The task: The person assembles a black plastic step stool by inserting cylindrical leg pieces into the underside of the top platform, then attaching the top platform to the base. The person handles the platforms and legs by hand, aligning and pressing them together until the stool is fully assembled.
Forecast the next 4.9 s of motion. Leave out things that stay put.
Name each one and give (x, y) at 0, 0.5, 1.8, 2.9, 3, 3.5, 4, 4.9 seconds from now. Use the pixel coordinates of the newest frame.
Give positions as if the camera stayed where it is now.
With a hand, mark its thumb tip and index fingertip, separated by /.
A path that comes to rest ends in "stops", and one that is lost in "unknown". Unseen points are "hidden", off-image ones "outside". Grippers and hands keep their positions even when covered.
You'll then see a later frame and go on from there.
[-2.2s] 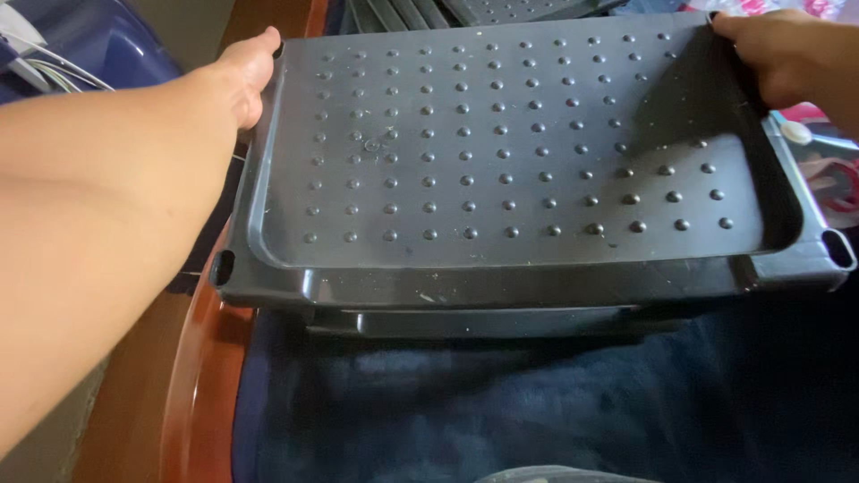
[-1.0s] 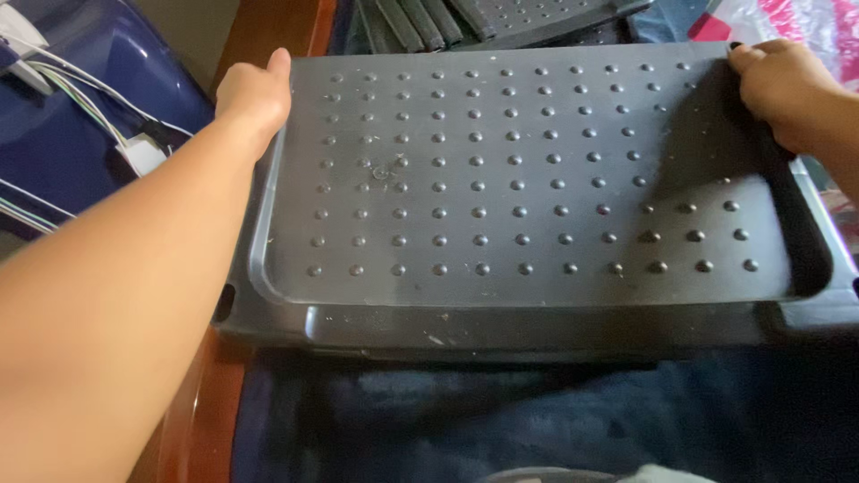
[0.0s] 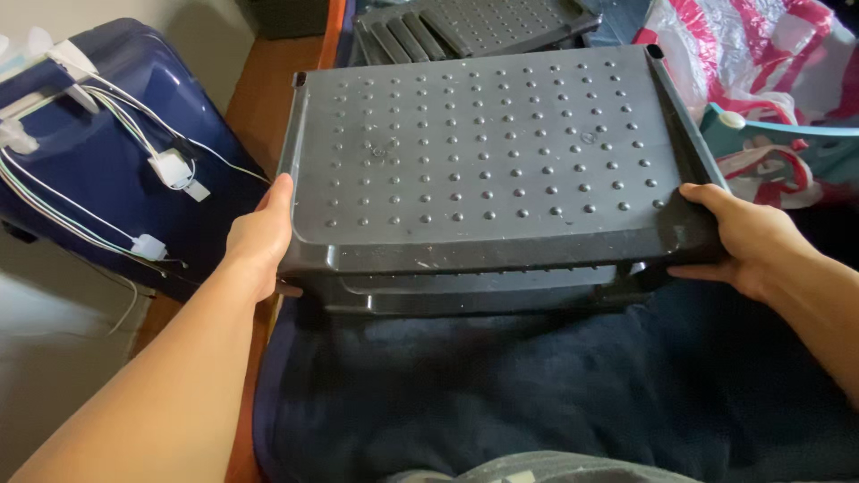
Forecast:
black plastic tiered stool: (486, 172) (494, 171) (484, 176) (489, 194) (489, 194) (500, 192) (494, 210) (493, 220)
left hand: (287, 179)/(285, 190) (296, 181)/(295, 184) (281, 190)/(297, 208) (299, 193)/(292, 228) (298, 192)/(289, 223) (291, 66)/(270, 82) (322, 84)/(313, 104) (305, 82)/(333, 120)
right hand: (689, 191)/(685, 204) (691, 187)/(684, 200) (686, 179)/(681, 197) (689, 193)/(680, 211) (687, 191)/(680, 209) (689, 71)/(688, 94) (635, 71)/(632, 90) (646, 87)/(639, 123)

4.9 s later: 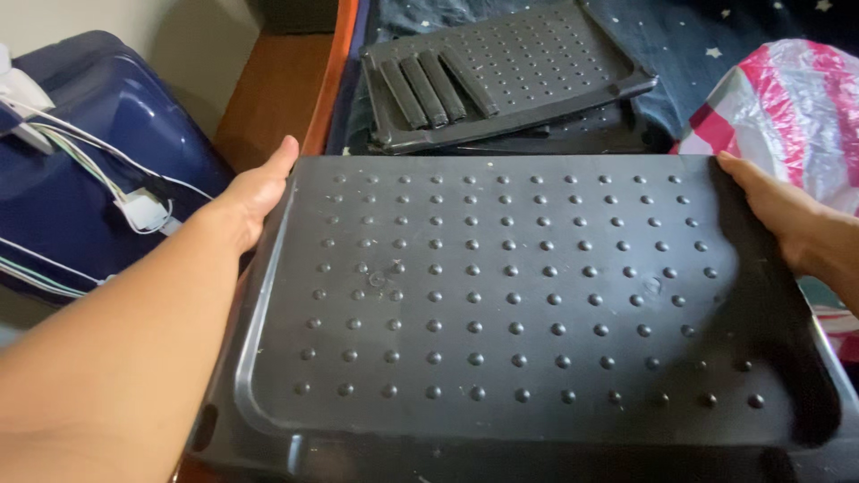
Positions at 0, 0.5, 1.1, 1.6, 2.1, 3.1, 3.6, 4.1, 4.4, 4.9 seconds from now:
black plastic tiered stool: (517, 309) (527, 309) (552, 280) (562, 319) (581, 326) (622, 317) (615, 327) (631, 332) (616, 316) (607, 323)
left hand: (293, 140)/(328, 181) (287, 143)/(315, 181) (300, 337)/(295, 334) (301, 263)/(300, 261) (326, 262)/(314, 233) (387, 210)/(381, 182) (377, 216)/(384, 199) (413, 136)/(426, 115) (443, 126)/(447, 116) (444, 133)/(449, 127)
right hand: (721, 163)/(707, 205) (758, 171)/(733, 207) (854, 356)/(850, 335) outside outside outside outside outside outside outside

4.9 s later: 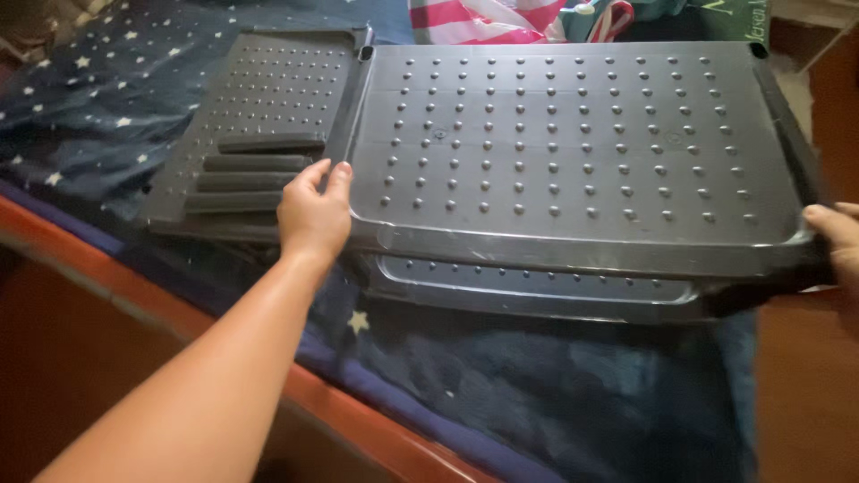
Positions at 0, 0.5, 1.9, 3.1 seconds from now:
black plastic tiered stool: (564, 168) (583, 190) stops
black studded tray holding loose legs: (266, 127) (266, 127) (306, 152) (245, 172)
second black studded tray holding loose legs: hidden (372, 124) (372, 124) (349, 191)
left hand: (349, 165)/(332, 164) (251, 183)/(251, 189) (256, 205)/(272, 199) (204, 199)/(217, 200)

